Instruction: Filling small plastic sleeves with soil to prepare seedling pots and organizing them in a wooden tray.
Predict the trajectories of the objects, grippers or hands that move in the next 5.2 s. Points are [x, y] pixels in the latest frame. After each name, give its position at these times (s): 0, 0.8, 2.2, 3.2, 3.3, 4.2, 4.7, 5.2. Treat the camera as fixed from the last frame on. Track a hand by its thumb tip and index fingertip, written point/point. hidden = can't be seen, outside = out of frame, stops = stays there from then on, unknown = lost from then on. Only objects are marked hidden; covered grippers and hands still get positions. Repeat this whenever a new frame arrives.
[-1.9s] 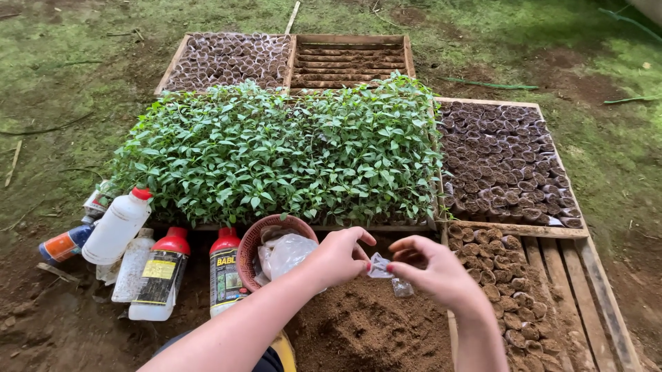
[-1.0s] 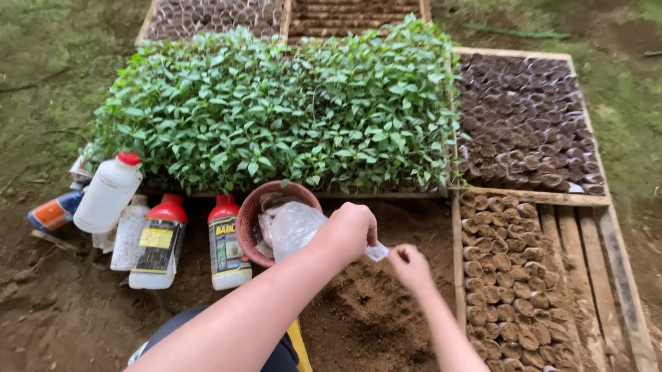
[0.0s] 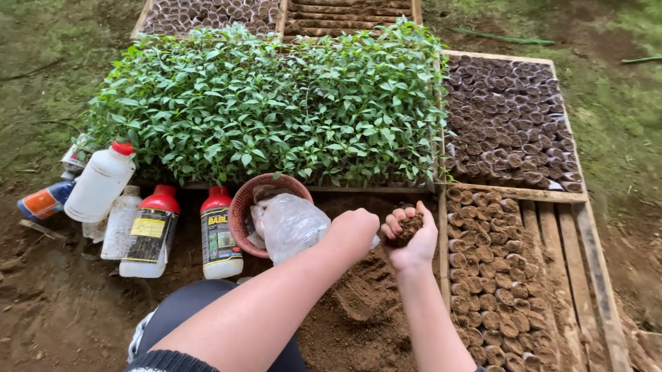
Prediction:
small clear plastic sleeve: [375, 241] [378, 241] [381, 235] [382, 239] [382, 238] [382, 238] [383, 230] [387, 230]
left hand: [364, 234]/[363, 239] [370, 244]/[368, 241] [365, 243]/[378, 222] [374, 253]/[383, 240] [374, 251]/[384, 236] [380, 258]/[380, 240] [394, 251]/[390, 223] [393, 256]/[394, 226]
right hand: [422, 202]/[416, 218] [426, 201]/[412, 211] [377, 227]/[388, 224] [416, 192]/[413, 213] [408, 197]/[411, 209] [409, 192]/[402, 208] [374, 230]/[372, 229] [350, 276]/[355, 286]

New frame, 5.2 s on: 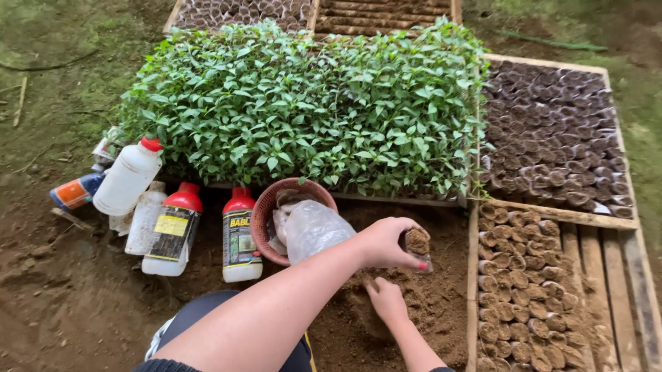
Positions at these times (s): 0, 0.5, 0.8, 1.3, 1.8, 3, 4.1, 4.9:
small clear plastic sleeve: [416, 243] [400, 242] [397, 245] [399, 242] [398, 246] [398, 243] [420, 266] outside
left hand: [422, 272]/[423, 239] [398, 267]/[401, 234] [396, 269]/[400, 232] [397, 264]/[398, 235] [396, 266]/[398, 245] [400, 266]/[405, 237] [416, 272]/[422, 237] [422, 352]/[438, 346]
right hand: [369, 283]/[372, 293] [411, 235]/[420, 236] [391, 251]/[401, 242] [411, 229]/[419, 227] [454, 205]/[451, 238] [398, 237]/[418, 239] [442, 288]/[430, 266] outside

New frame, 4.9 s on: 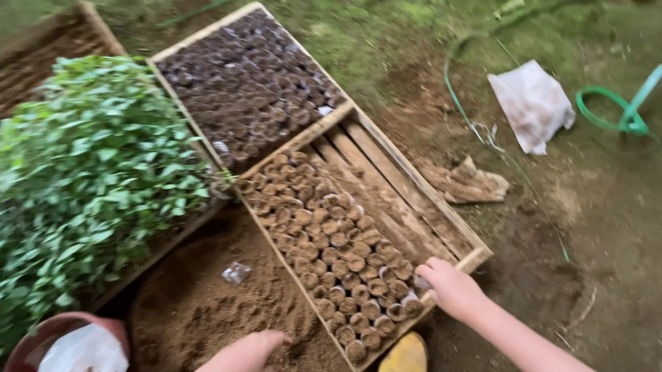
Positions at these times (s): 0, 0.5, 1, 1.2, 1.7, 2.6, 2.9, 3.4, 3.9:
small clear plastic sleeve: [422, 281] [410, 285] [425, 274] [430, 268] hidden hidden hidden hidden hidden
small clear plastic sleeve: [236, 273] [236, 273] [236, 273] [236, 273] [236, 273] [213, 296] [147, 321] [132, 329] [147, 331]
left hand: [270, 367]/[287, 344] outside/[303, 361] unknown
right hand: [431, 293]/[421, 279] [419, 292]/[403, 269] [429, 283]/[417, 265] [429, 274]/[417, 267] [277, 291]/[263, 288] [214, 299]/[211, 291] [146, 324]/[147, 297] [198, 287]/[197, 285] [246, 327]/[251, 309]

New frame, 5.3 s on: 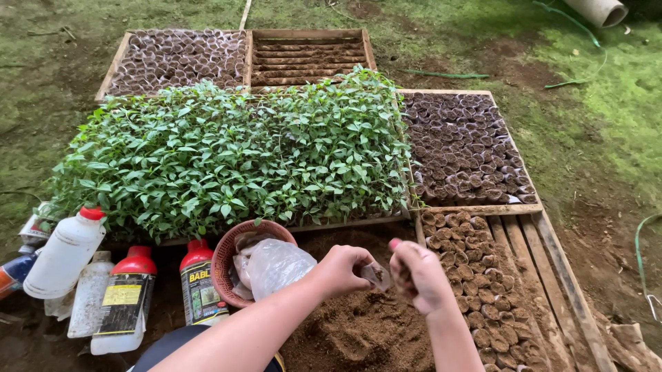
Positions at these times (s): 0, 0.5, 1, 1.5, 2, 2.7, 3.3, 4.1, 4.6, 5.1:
small clear plastic sleeve: [376, 276] [377, 277] [379, 279] [380, 276] [379, 274] [373, 271] [363, 270] [354, 280] [362, 279] [361, 275]
left hand: [368, 287]/[374, 273] [373, 297]/[379, 280] [375, 297]/[380, 279] [378, 295]/[380, 281] [376, 293]/[380, 276] [373, 289]/[379, 265] [366, 289]/[369, 264] [350, 296]/[357, 278] [357, 297]/[360, 278] [360, 295]/[363, 277]
right hand: [393, 248]/[397, 258] [406, 229]/[403, 249] [406, 232]/[402, 248] [405, 233]/[401, 248] [397, 237]/[395, 251] [374, 271]/[379, 252] [376, 274]/[369, 249] [355, 319]/[351, 316] [404, 230]/[406, 256] [385, 232]/[379, 257]

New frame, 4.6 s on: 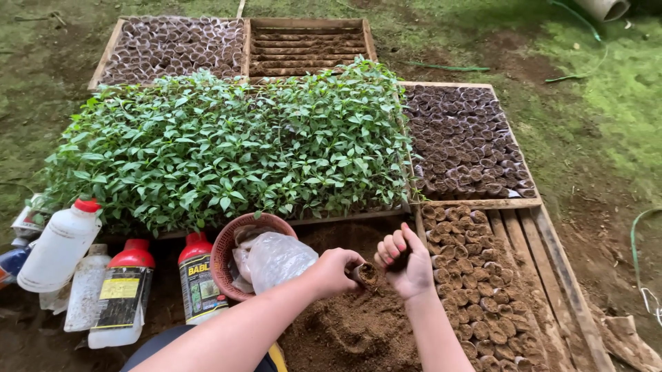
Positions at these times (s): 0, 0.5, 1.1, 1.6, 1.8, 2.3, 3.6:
small clear plastic sleeve: [365, 274] [364, 269] [364, 261] [363, 258] [363, 257] [364, 259] [376, 262]
left hand: [360, 292]/[362, 272] [363, 290]/[365, 272] [368, 278]/[376, 261] [367, 276]/[372, 257] [367, 275]/[370, 258] [366, 275]/[371, 258] [381, 282]/[387, 258]
right hand: [407, 224]/[408, 251] [389, 227]/[382, 251] [361, 260]/[359, 238] [357, 257]/[356, 240] [359, 256]/[357, 241] [367, 255]/[370, 234] [373, 258]/[382, 239]

